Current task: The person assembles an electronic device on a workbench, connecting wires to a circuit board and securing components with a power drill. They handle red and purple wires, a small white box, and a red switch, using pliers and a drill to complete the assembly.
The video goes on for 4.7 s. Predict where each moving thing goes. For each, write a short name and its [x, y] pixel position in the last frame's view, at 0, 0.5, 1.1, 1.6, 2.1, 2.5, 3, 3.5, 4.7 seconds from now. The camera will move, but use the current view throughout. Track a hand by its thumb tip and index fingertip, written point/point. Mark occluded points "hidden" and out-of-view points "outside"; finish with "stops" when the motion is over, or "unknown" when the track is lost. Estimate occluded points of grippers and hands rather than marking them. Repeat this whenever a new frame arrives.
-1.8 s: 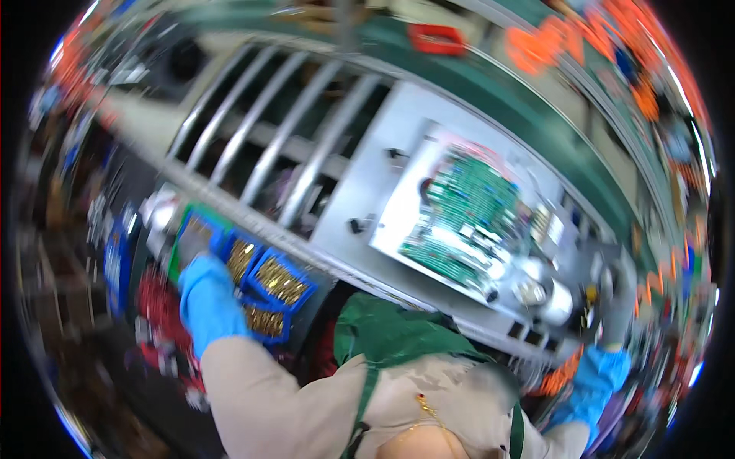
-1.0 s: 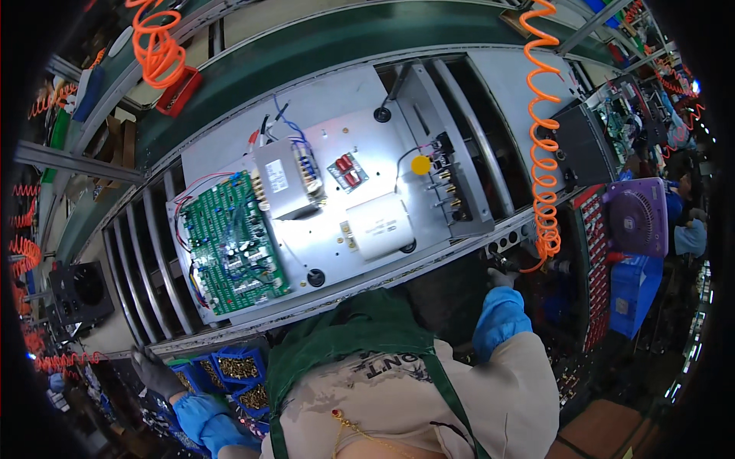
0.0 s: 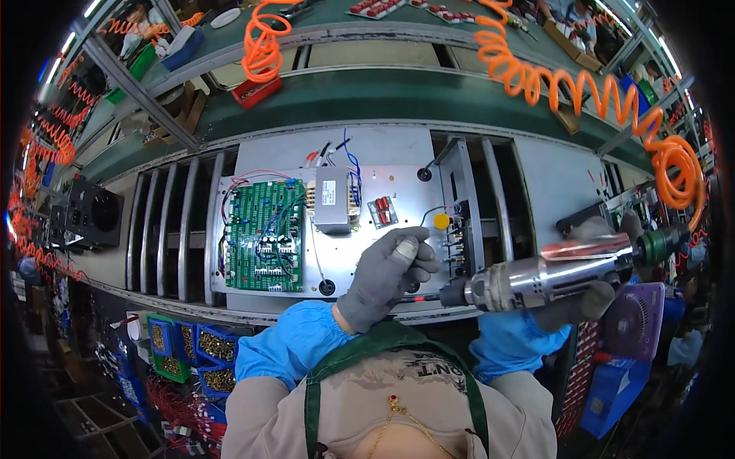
silver pneumatic screwdriver: [554, 273] [571, 219] [557, 202] [556, 194] [551, 182] [552, 167] [533, 127] [470, 104] [446, 108]
left hand: [413, 242]/[425, 234] [375, 234]/[387, 220] [373, 240]/[392, 231] [380, 229]/[399, 228] [386, 218]/[407, 223] [386, 206]/[380, 191] [381, 201]/[375, 187] [380, 192]/[375, 186] [384, 188]/[378, 184]
right hand: [598, 302]/[616, 230] [549, 248]/[562, 152] [572, 200]/[562, 135] [567, 197]/[558, 129] [561, 182]/[551, 122] [563, 166]/[553, 106] [510, 134]/[509, 86] [410, 139]/[415, 102] [391, 156]/[388, 116]

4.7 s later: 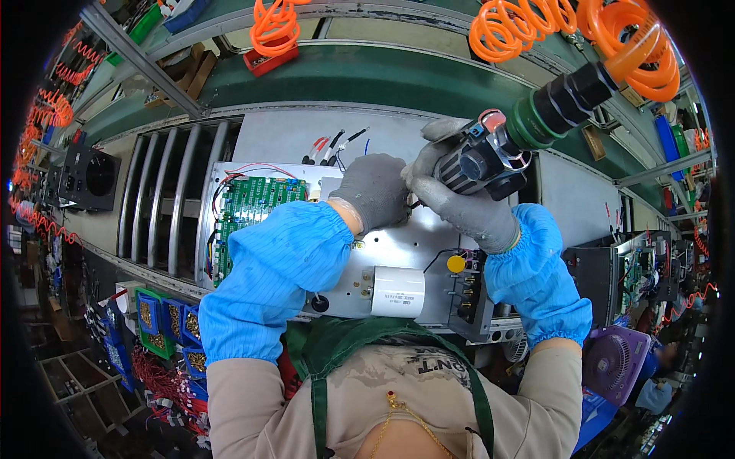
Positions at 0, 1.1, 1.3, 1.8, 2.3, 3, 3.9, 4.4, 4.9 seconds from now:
silver pneumatic screwdriver: [500, 143] [562, 152] [572, 159] [588, 178] [593, 186] [535, 145] [489, 143] [493, 137] [567, 135]
left hand: [400, 200]/[393, 194] [397, 222]/[398, 192] [409, 209]/[413, 184] [420, 207]/[416, 197] [401, 209]/[391, 188] [391, 201]/[386, 193] [394, 202]/[391, 198] [404, 196]/[399, 187] [360, 122]/[406, 148]
right hand: [420, 189]/[425, 133] [495, 156]/[509, 109] [507, 157]/[523, 107] [551, 165]/[570, 115] [541, 178]/[565, 121] [455, 164]/[471, 115] [418, 191]/[419, 142] [429, 183]/[429, 129] [521, 124]/[537, 57]

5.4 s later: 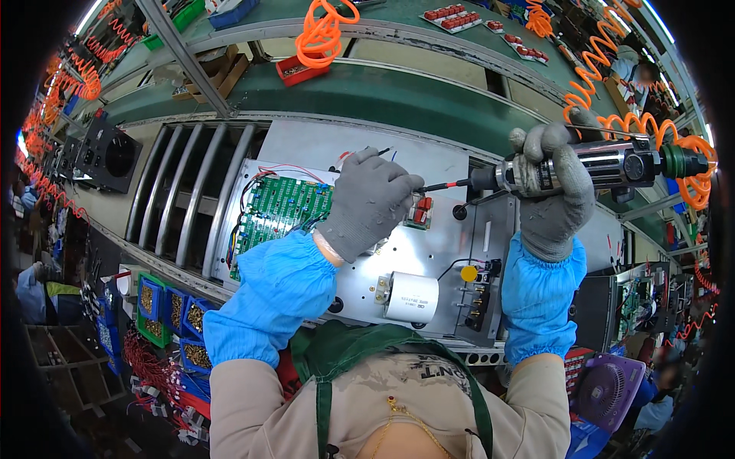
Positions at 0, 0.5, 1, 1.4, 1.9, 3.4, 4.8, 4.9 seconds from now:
silver pneumatic screwdriver: [586, 168] [591, 175] [593, 178] [587, 178] [588, 177] [477, 122] hidden hidden
left hand: [407, 198]/[415, 182] [421, 204]/[418, 191] [422, 202]/[421, 190] [419, 201]/[422, 189] [422, 204]/[423, 189] [396, 224]/[406, 195] [252, 293]/[247, 283] [241, 296]/[236, 286]
right hand: [569, 157]/[577, 104] [579, 170]/[588, 114] [576, 171]/[587, 113] [568, 174]/[580, 116] [568, 172]/[581, 113] [425, 151]/[429, 118] [447, 330]/[455, 322] [443, 326]/[450, 319]

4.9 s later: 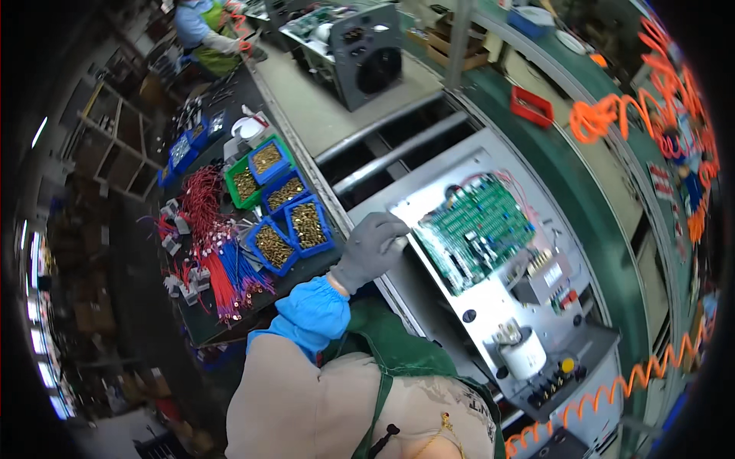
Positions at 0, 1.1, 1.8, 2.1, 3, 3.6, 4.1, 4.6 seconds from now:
red-handled brush: hidden [260, 141] [272, 118] [286, 121] [487, 35] [599, 375] [592, 367] [592, 359]
metal chassis with green circuit board: [509, 281] [509, 281] [509, 281] [509, 281] [509, 281] [516, 296] stops
left hand: [399, 241]/[405, 230] [254, 137]/[267, 137] [262, 156]/[255, 146] [263, 158]/[256, 147] [308, 154]/[310, 145] [427, 216]/[433, 196] [425, 211]/[431, 192] [425, 210]/[432, 191]
right hand: [471, 385]/[479, 384] [282, 125]/[283, 136] [269, 113]/[270, 121] [288, 113]/[283, 120] [529, 18]/[497, 27] [601, 371]/[597, 366] [585, 362]/[583, 360] [584, 352]/[582, 347]

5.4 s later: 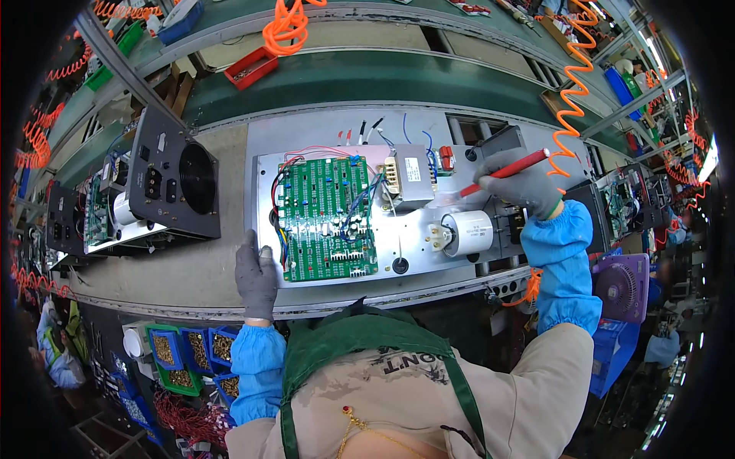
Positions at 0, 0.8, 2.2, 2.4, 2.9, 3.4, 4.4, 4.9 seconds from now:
red-handled brush: [497, 176] [537, 99] [520, 194] [529, 205] [556, 184] [544, 190] [534, 194] [531, 191]
thin translucent insulating sheet: hidden hidden [330, 260] [460, 237] [461, 174] [453, 197] hidden hidden
left hand: [264, 251]/[251, 233] [216, 390]/[211, 387] [304, 285]/[301, 270] [432, 244]/[433, 227] [448, 195]/[446, 174] [442, 206]/[429, 192] [437, 215]/[442, 210] [437, 211]/[440, 205]
right hand: [485, 183]/[483, 179] [511, 87]/[501, 74] [504, 216]/[505, 185] [494, 221]/[511, 193] [537, 205]/[539, 190] [530, 213]/[532, 202] [516, 218]/[521, 205] [516, 214]/[518, 203]

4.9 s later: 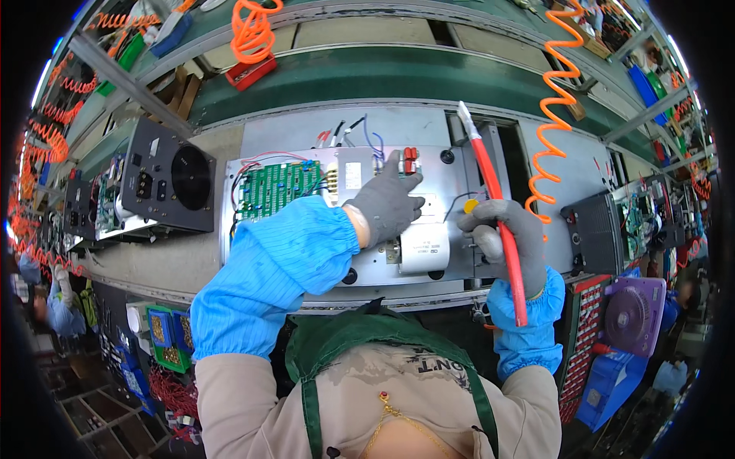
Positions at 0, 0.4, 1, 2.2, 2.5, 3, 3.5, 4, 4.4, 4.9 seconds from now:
red-handled brush: [497, 203] [494, 208] [123, 285] [135, 286] [134, 291] [148, 284] [134, 279] [126, 280] stops
gray-white module with red and purple wires: hidden hidden [184, 417] [184, 417] [184, 417] [184, 417] [185, 418] [186, 419] [172, 428] [172, 425]
left hand: [406, 218]/[415, 211] [409, 208]/[420, 189] [190, 346]/[183, 342] [195, 356]/[194, 357] [196, 354]/[194, 356] [197, 356]/[194, 356] [191, 421]/[193, 419] [184, 421]/[190, 425] [167, 433]/[165, 430] [177, 431]/[174, 434]
right hand: [474, 231]/[477, 218] [500, 291]/[490, 251] [122, 289]/[127, 280] [133, 286]/[135, 285] [129, 292]/[133, 293] [143, 278]/[145, 284] [130, 269]/[132, 276] [121, 270]/[124, 276] stops

